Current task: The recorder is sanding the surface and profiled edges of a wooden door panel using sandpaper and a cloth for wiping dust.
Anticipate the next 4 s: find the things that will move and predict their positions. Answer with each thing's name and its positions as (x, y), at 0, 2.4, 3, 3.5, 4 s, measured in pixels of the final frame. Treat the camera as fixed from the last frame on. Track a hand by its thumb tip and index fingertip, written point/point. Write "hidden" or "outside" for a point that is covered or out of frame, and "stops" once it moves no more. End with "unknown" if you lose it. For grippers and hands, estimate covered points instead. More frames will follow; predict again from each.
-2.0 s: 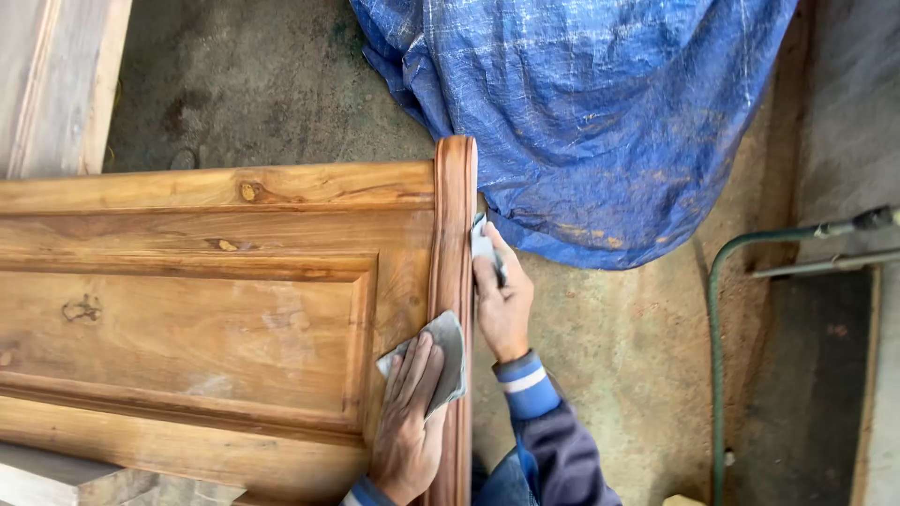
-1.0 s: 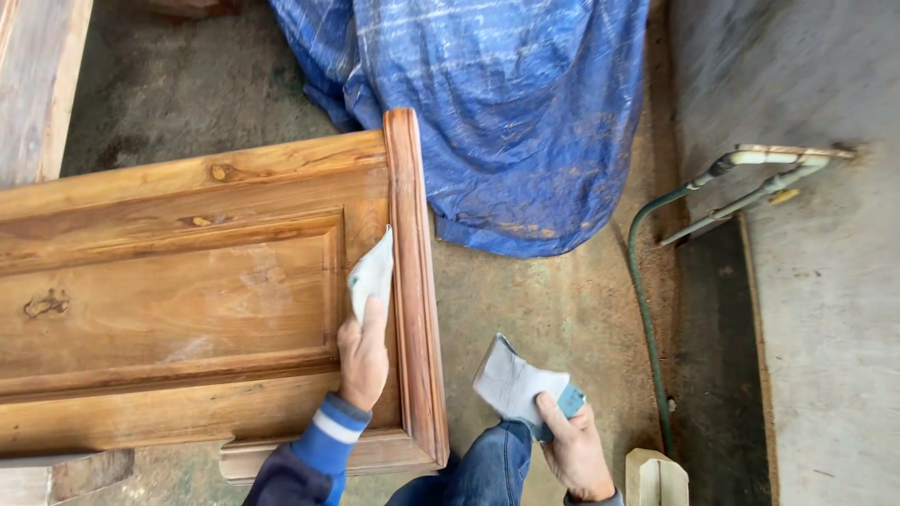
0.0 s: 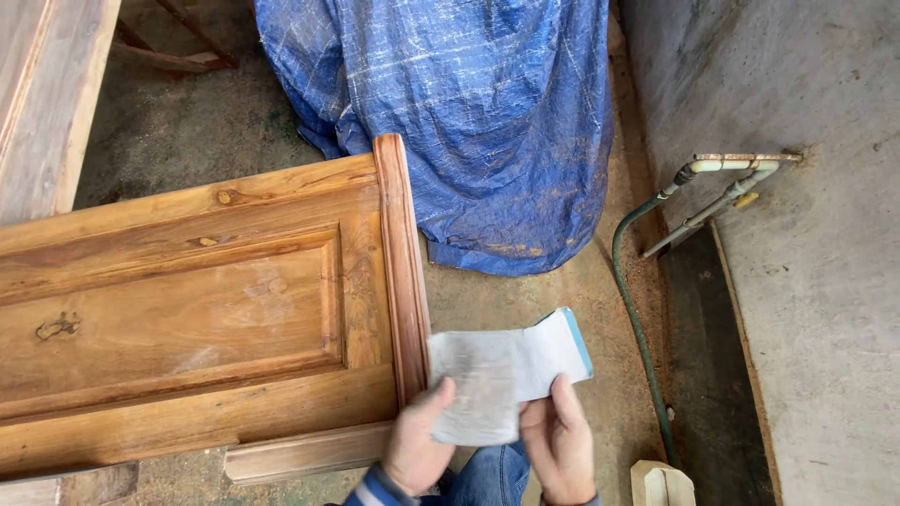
gray folded sandpaper: (474, 387) hidden hidden (401, 246) (404, 246)
white and blue sandpaper pad: (551, 354) (444, 315) (420, 195) (412, 164) (412, 136)
right hand: (565, 381)/(532, 363) (447, 322)/(442, 305) (425, 204)/(424, 210) (415, 174)/(414, 175) (415, 153)/(416, 159)

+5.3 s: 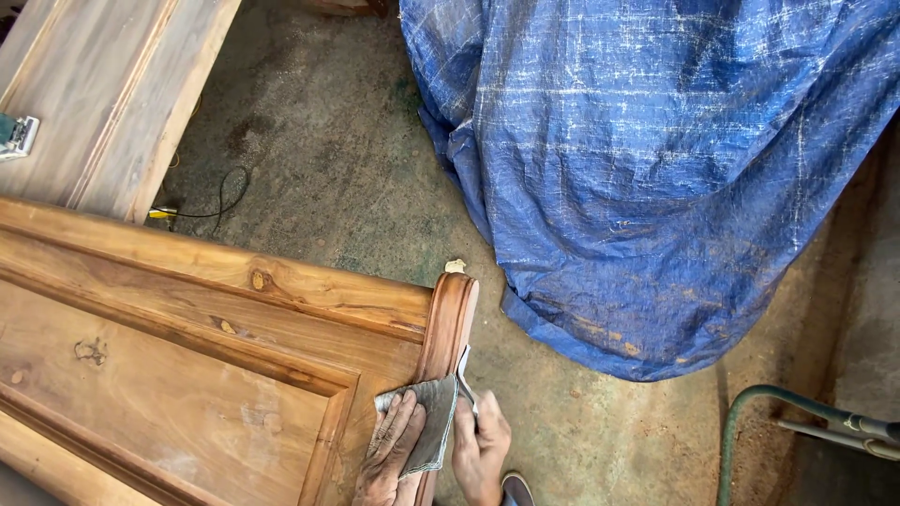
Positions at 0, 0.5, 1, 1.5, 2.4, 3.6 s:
gray folded sandpaper: (427, 419) (422, 416) (460, 310) (427, 401) outside outside
white and blue sandpaper pad: (465, 379) (463, 329) (455, 421) (461, 435) (407, 487) outside
left hand: (420, 453)/(420, 412) (416, 457)/(416, 414) (452, 347)/(456, 300) (415, 433)/(426, 385) outside outside
right hand: (468, 388)/(462, 378) (458, 361)/(460, 345) (449, 442)/(444, 446) (444, 436)/(443, 439) outside outside

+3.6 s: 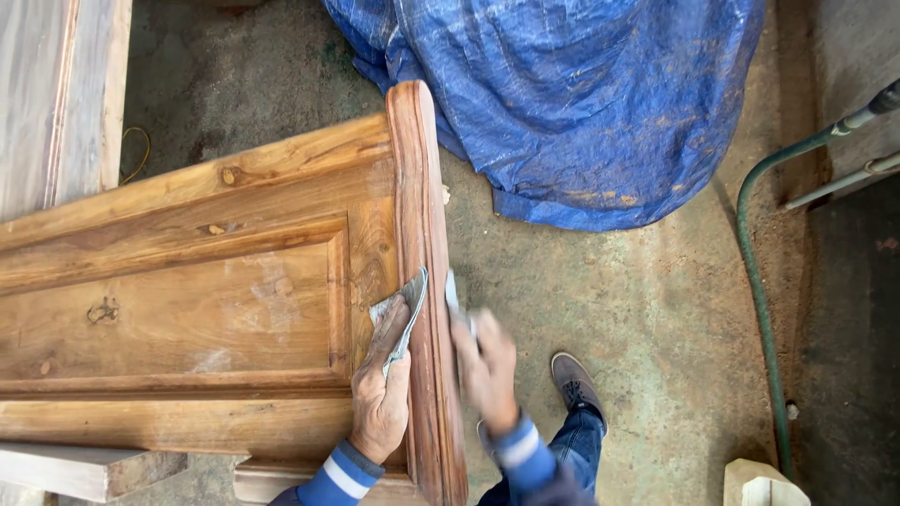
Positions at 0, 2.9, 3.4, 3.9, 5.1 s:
white and blue sandpaper pad: (456, 302) (447, 217) (455, 259) (453, 333) (450, 378)
right hand: (458, 336)/(461, 338) (449, 229)/(446, 209) (458, 266)/(453, 257) (456, 347)/(453, 320) (451, 419)/(448, 403)

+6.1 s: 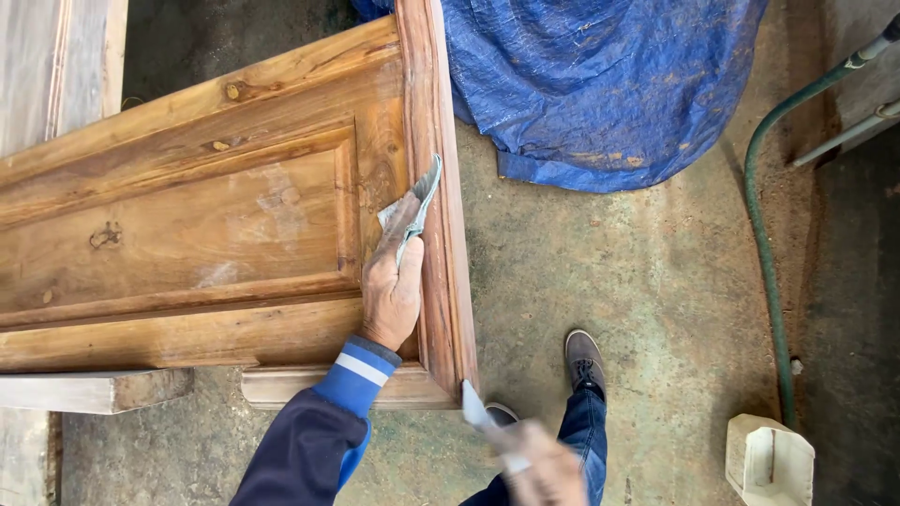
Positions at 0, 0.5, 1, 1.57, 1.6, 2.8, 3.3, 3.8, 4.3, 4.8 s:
gray folded sandpaper: (416, 201) (427, 198) (423, 206) (426, 197) (427, 195) (430, 200) (423, 196) (416, 191) (408, 186) (435, 262)
white and blue sandpaper pad: (485, 420) (476, 292) (483, 348) (478, 335) (476, 307) (462, 141) (435, 4) outside (468, 210) (487, 306)
right hand: (520, 440)/(508, 424) (482, 340)/(479, 326) (483, 370)/(488, 362) (479, 365)/(477, 346) (476, 339)/(476, 327) (467, 186)/(473, 188) (437, 30)/(454, 60) (442, 25)/(449, 45) (466, 233)/(459, 220) (474, 319)/(475, 321)

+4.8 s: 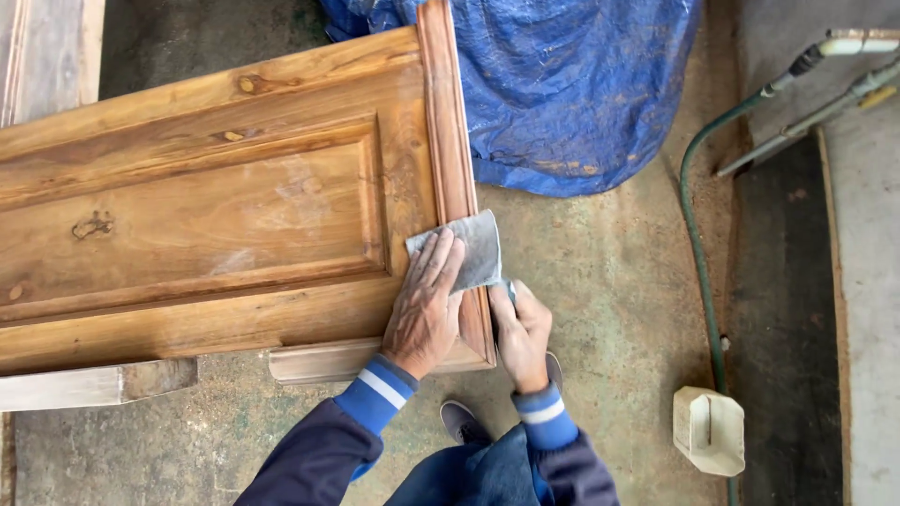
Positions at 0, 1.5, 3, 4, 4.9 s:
white and blue sandpaper pad: (509, 291) (560, 335) (489, 259) (483, 218) (473, 111)
left hand: (460, 291)/(459, 241) (453, 282)/(455, 238) (452, 274)/(452, 231) stops
right hand: (498, 303)/(497, 306) (559, 305)/(543, 311) (493, 280)/(497, 285) (489, 237)/(486, 232) (478, 133)/(485, 146)

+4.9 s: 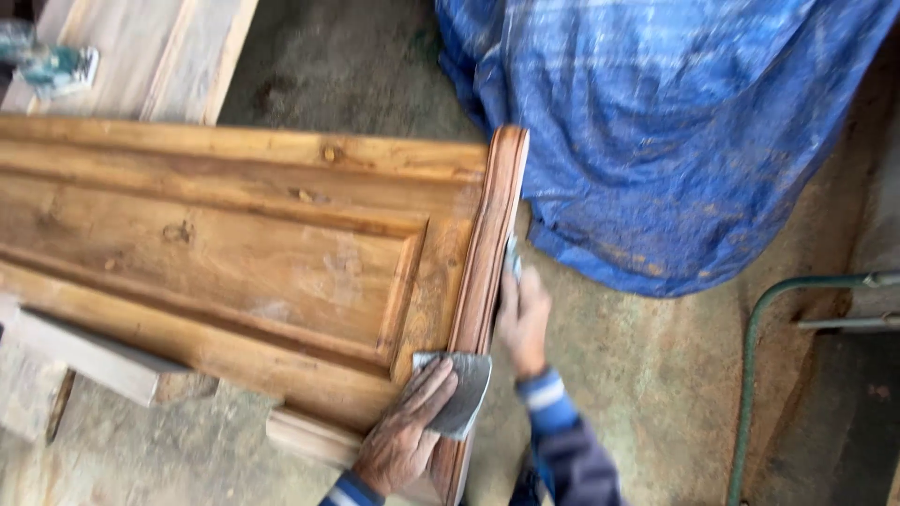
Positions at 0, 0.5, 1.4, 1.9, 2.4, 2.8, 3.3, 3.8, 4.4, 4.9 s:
gray folded sandpaper: (458, 389) (455, 394) (447, 404) (433, 412) (413, 427) (399, 432) (382, 466) (399, 465) (384, 457) (336, 474)
white and blue sandpaper pad: (512, 259) (525, 203) (481, 427) (461, 492) outside outside (489, 497) (437, 395) (425, 273) (454, 280)
right hand: (509, 283)/(512, 295) (520, 215)/(515, 222) (480, 423)/(482, 412) outside/(459, 488) outside outside (492, 476)/(489, 456) (421, 426)/(405, 404) (423, 330)/(405, 326) (452, 330)/(435, 329)

